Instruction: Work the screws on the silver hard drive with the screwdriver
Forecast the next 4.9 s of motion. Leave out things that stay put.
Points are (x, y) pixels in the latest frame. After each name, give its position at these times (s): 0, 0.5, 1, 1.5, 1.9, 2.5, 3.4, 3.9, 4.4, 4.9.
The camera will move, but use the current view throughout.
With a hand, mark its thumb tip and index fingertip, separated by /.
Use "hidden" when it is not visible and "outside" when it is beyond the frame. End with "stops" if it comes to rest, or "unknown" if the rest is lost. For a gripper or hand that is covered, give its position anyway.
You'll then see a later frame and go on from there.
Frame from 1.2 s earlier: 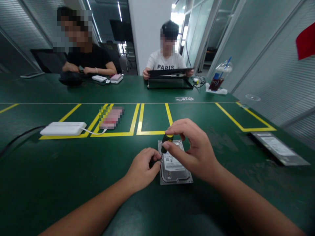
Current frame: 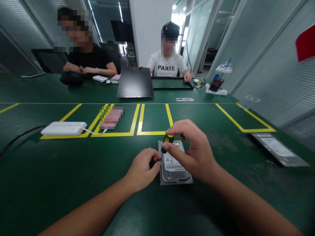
right hand: (167, 145)/(168, 136) (167, 143)/(167, 137) (172, 140)/(167, 134) (170, 142)/(167, 135) (173, 141)/(167, 133) (165, 144)/(168, 136) (166, 143)/(168, 136) (167, 143)/(167, 136) (170, 140)/(168, 133) (172, 140)/(167, 133)

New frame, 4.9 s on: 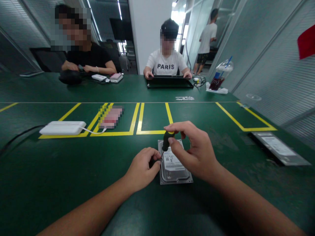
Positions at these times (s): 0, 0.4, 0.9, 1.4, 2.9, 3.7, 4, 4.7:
right hand: (172, 140)/(167, 132) (173, 140)/(166, 130) (170, 140)/(167, 132) (172, 139)/(167, 132) (164, 144)/(167, 135) (165, 144)/(166, 135) (165, 143)/(165, 133) (171, 140)/(166, 131)

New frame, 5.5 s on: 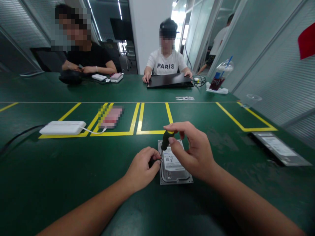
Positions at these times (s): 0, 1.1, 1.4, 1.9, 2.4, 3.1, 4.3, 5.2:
right hand: (172, 139)/(167, 130) (169, 140)/(167, 132) (165, 143)/(167, 134) (167, 140)/(168, 134) (173, 139)/(167, 132) (169, 140)/(168, 134) (168, 140)/(167, 133) (166, 143)/(164, 134)

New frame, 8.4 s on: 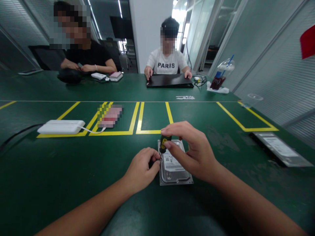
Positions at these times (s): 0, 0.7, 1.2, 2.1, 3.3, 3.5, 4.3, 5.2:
black and yellow screwdriver: (164, 145) (165, 145) (165, 145) (167, 141) (251, 112) outside (240, 151) (241, 151)
left hand: (157, 161)/(158, 161) (156, 161)/(157, 161) (156, 161)/(158, 162) (156, 161)/(158, 161) (156, 163)/(159, 158) (155, 162)/(159, 158) (172, 195)/(183, 173) (154, 160)/(156, 157)
right hand: (168, 145)/(162, 135) (168, 144)/(165, 136) (169, 141)/(164, 134) (163, 146)/(162, 139) (243, 116)/(229, 99) outside (241, 161)/(234, 153) (240, 159)/(236, 150)

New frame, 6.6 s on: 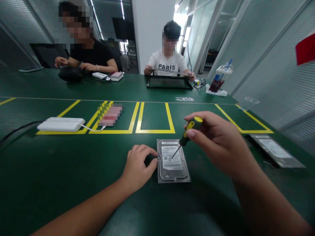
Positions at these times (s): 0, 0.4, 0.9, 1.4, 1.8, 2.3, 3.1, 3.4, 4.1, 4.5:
black and yellow screwdriver: (187, 136) (170, 140) (169, 140) (169, 139) (167, 140) (164, 144) stops
right hand: (187, 130)/(184, 120) (169, 135)/(169, 128) (168, 136)/(167, 129) (168, 135)/(168, 128) (172, 135)/(167, 127) (166, 141)/(161, 133) (165, 141)/(161, 134) (170, 140)/(159, 133) (165, 143)/(159, 132) (167, 140)/(161, 131)

